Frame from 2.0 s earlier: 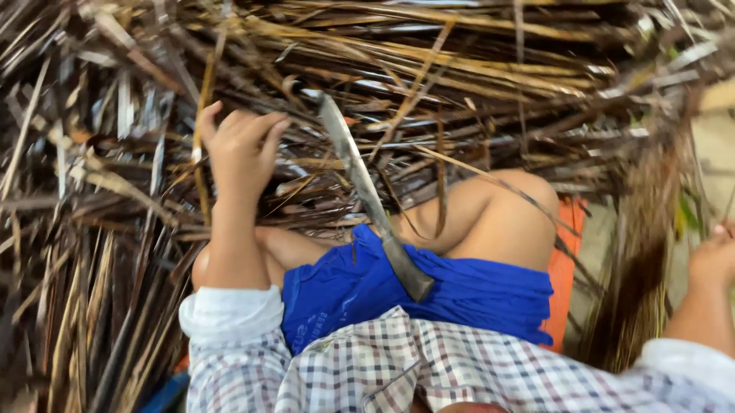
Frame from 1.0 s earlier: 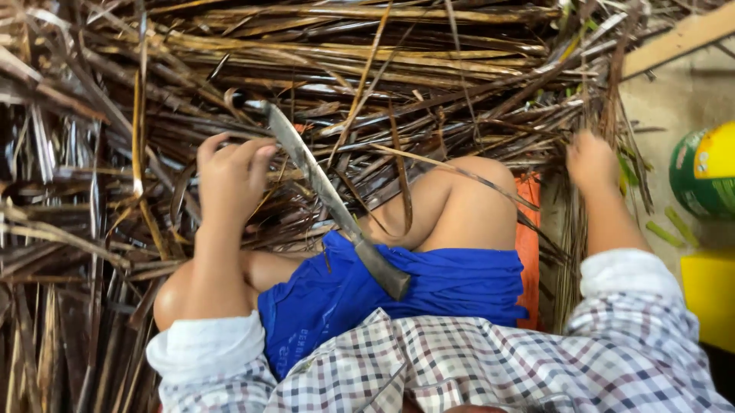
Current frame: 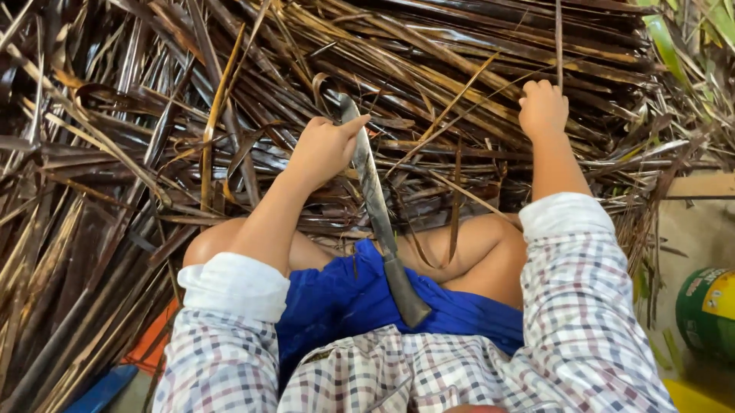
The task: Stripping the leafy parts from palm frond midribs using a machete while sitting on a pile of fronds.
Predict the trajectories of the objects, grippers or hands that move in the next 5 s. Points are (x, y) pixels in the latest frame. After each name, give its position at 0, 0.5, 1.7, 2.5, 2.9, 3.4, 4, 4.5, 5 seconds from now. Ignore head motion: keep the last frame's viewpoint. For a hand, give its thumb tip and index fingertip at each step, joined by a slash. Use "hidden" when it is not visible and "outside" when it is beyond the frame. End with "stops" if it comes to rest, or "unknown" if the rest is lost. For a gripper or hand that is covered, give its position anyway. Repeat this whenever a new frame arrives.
dark steel machete: (376, 206) (376, 206) (376, 206) (372, 203) (393, 148) (366, 169) (362, 170) (372, 161) (370, 168)
brown palm leaflet with midrib: (559, 40) (464, 61) (348, 105) (305, 103) (297, 101) (416, 108) (405, 113) (439, 107) (443, 120)
left hand: (353, 140)/(368, 117) (354, 136)/(367, 123) (360, 124)/(363, 119) (307, 101)/(301, 82) (286, 100)/(294, 93) (366, 147)/(360, 121) (355, 149)/(359, 138) (352, 152)/(362, 153) (377, 158)/(375, 174)
right hand: (521, 98)/(526, 93) (491, 91)/(489, 102) (391, 145)/(396, 130) (369, 191)/(381, 186) (398, 163)/(403, 160) (384, 194)/(379, 150) (383, 195)/(376, 157) (393, 177)/(385, 148) (391, 183)/(386, 140)

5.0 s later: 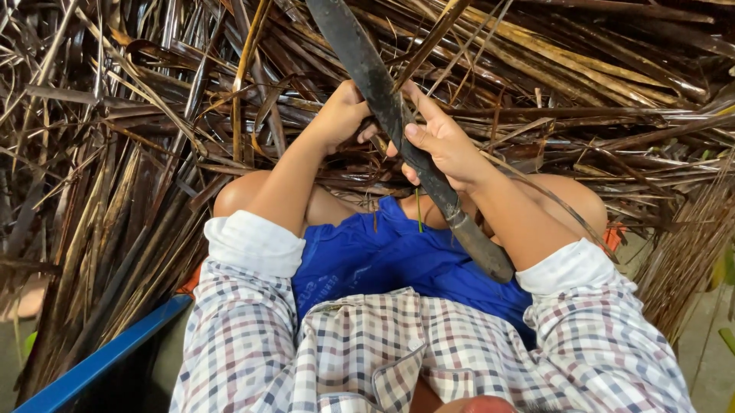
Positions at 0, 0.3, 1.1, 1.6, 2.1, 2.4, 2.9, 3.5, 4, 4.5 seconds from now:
dark steel machete: (388, 112) (387, 113) (414, 99) (437, 91) (522, 72) (571, 69) (605, 59) (612, 53) (457, 73) (409, 88)
brown palm leaflet with midrib: (436, 32) (441, 35) (448, 38) (468, 37) (487, 51) (526, 52) (508, 45) (466, 59) (500, 23) (507, 29)
left hand: (394, 100)/(392, 118) (391, 102)/(394, 110) (392, 103)/(396, 115) (394, 100)/(393, 118) (382, 107)/(377, 125) (344, 113)/(333, 132) (189, 110)/(216, 99) (100, 95)/(101, 85) (398, 63)/(409, 53) (389, 91)/(406, 87)
right hand: (405, 126)/(405, 81) (404, 128)/(404, 83) (421, 110)/(416, 74) (438, 98)/(436, 59) (522, 49)/(532, 16) (588, 29)/outside (627, 31)/(624, 14) (628, 30)/(632, 13) (464, 102)/(478, 32) (430, 118)/(429, 57)

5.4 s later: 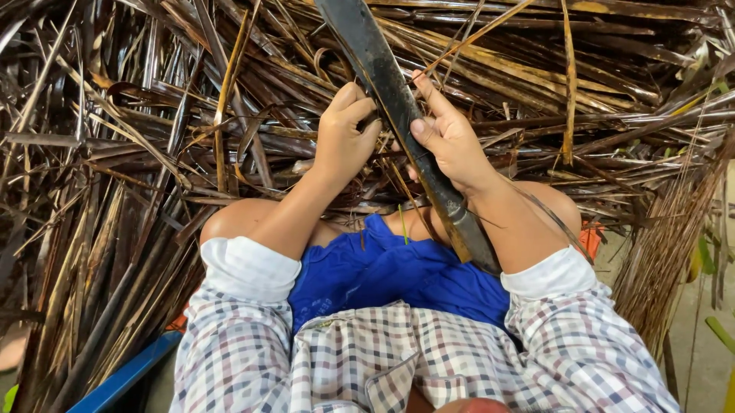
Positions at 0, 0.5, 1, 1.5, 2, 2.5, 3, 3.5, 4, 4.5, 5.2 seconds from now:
dark steel machete: (397, 103) (401, 102) (448, 94) (408, 99) (508, 85) (534, 79) (564, 79) (570, 76) (562, 79) (561, 72) (371, 110)
brown palm leaflet with midrib: (465, 44) (460, 47) (490, 49) (467, 49) (485, 53) (480, 48) (449, 38) (392, 27) (285, 155) (318, 128) (392, 70)
left hand: (370, 117)/(364, 126) (376, 118)/(383, 116) (377, 121)/(387, 104) (384, 118)/(386, 107) (361, 119)/(375, 106) (307, 106)/(329, 93) (253, 83)/(276, 69) (179, 51)/(192, 44) (44, 163)/(34, 143) unknown
right hand: (411, 122)/(416, 72) (412, 122)/(412, 75) (455, 105)/(454, 52) (422, 122)/(415, 74) (515, 77)/(519, 29) (542, 63)/(556, 19) (584, 52)/(601, 14) (595, 50)/(612, 13) (583, 52)/(596, 17) (579, 47)/(597, 10) (395, 142)/(402, 76)

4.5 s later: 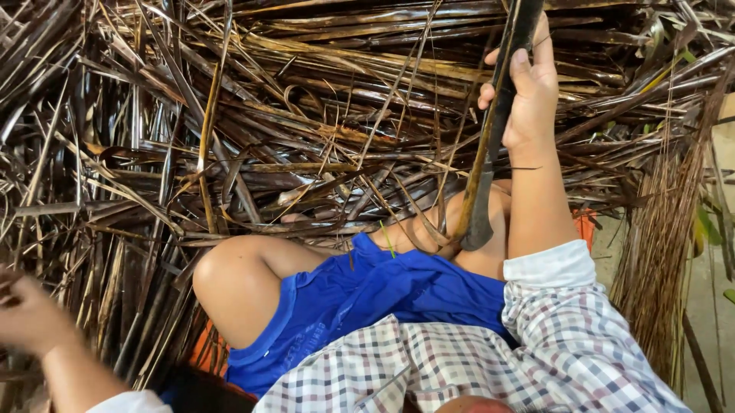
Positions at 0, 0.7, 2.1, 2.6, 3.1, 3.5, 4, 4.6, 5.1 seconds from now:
dark steel machete: (508, 75) (330, 139) (440, 99) (455, 93) (474, 85) (487, 82) (496, 81) (474, 86) (383, 102)
brown palm leaflet with midrib: (296, 160) (349, 98) (400, 89) (381, 91) (370, 104) (334, 92) (342, 98) (411, 90) (356, 108)
right hand: (517, 49)/(530, 13) (356, 165)/(355, 103) (444, 98)/(452, 46) (458, 90)/(474, 39) (475, 83)/(504, 29) (495, 72)/(527, 22) (502, 68)/(537, 20) (475, 89)/(499, 30) (395, 135)/(402, 76)

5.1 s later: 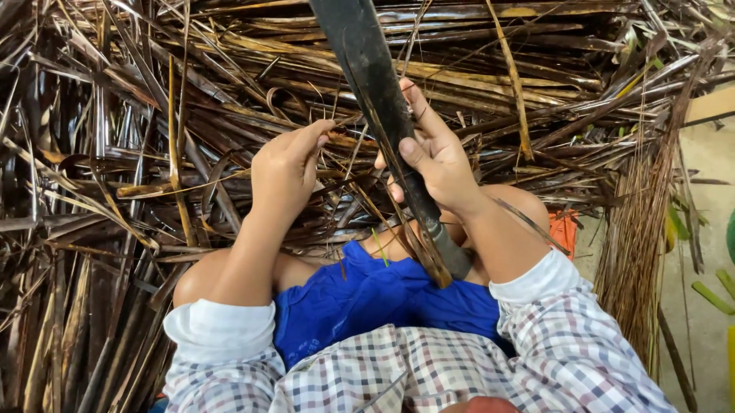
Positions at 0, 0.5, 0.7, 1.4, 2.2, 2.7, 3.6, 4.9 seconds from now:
dark steel machete: (386, 109) (418, 102) (439, 99) (419, 101) (480, 91) (500, 91) (518, 91) (447, 110)
brown palm leaflet with midrib: (356, 115) (369, 109) (380, 101) (369, 106) (393, 98) (402, 94) (379, 89) hidden
left hand: (317, 138)/(330, 125) (273, 135)/(306, 121) (268, 128)/(294, 120) (253, 139)/(292, 117) (249, 143)/(289, 125) (249, 139)/(281, 126) (204, 125)/(214, 109) (56, 251)/(68, 209)
right hand: (400, 144)/(405, 82) (427, 130)/(437, 70) (444, 121)/(459, 59) (428, 133)/(436, 69) (486, 103)/(508, 46) (504, 100)/(540, 39) (534, 81)/(561, 38) (456, 87)/(451, 62)

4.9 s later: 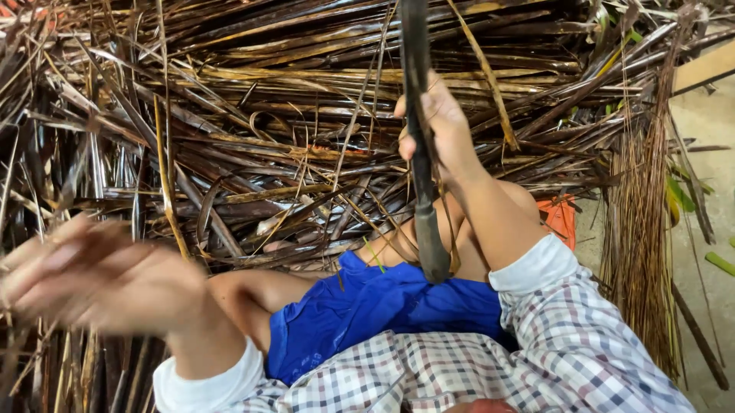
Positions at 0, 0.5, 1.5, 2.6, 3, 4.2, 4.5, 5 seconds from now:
dark steel machete: (417, 115) (409, 120) (426, 109) (349, 138) (349, 142) (320, 171) (388, 140) (298, 181)
brown palm leaflet with midrib: hidden hidden (485, 69) (439, 60) (413, 88) (372, 109) (336, 134) hidden
left hand: (40, 297)/(48, 256) (237, 161)/(254, 147) (290, 178)/(305, 185) (308, 172)/(315, 166) (299, 172)/(313, 159) (298, 179)/(311, 171) (278, 178)/(285, 171) (290, 177)/(301, 184)
right hand: (422, 92)/(414, 68) (408, 113)/(391, 79) (424, 91)/(418, 81) (364, 164)/(358, 109) (364, 168)/(359, 110) (346, 201)/(330, 169) (386, 135)/(374, 131) (333, 202)/(322, 188)

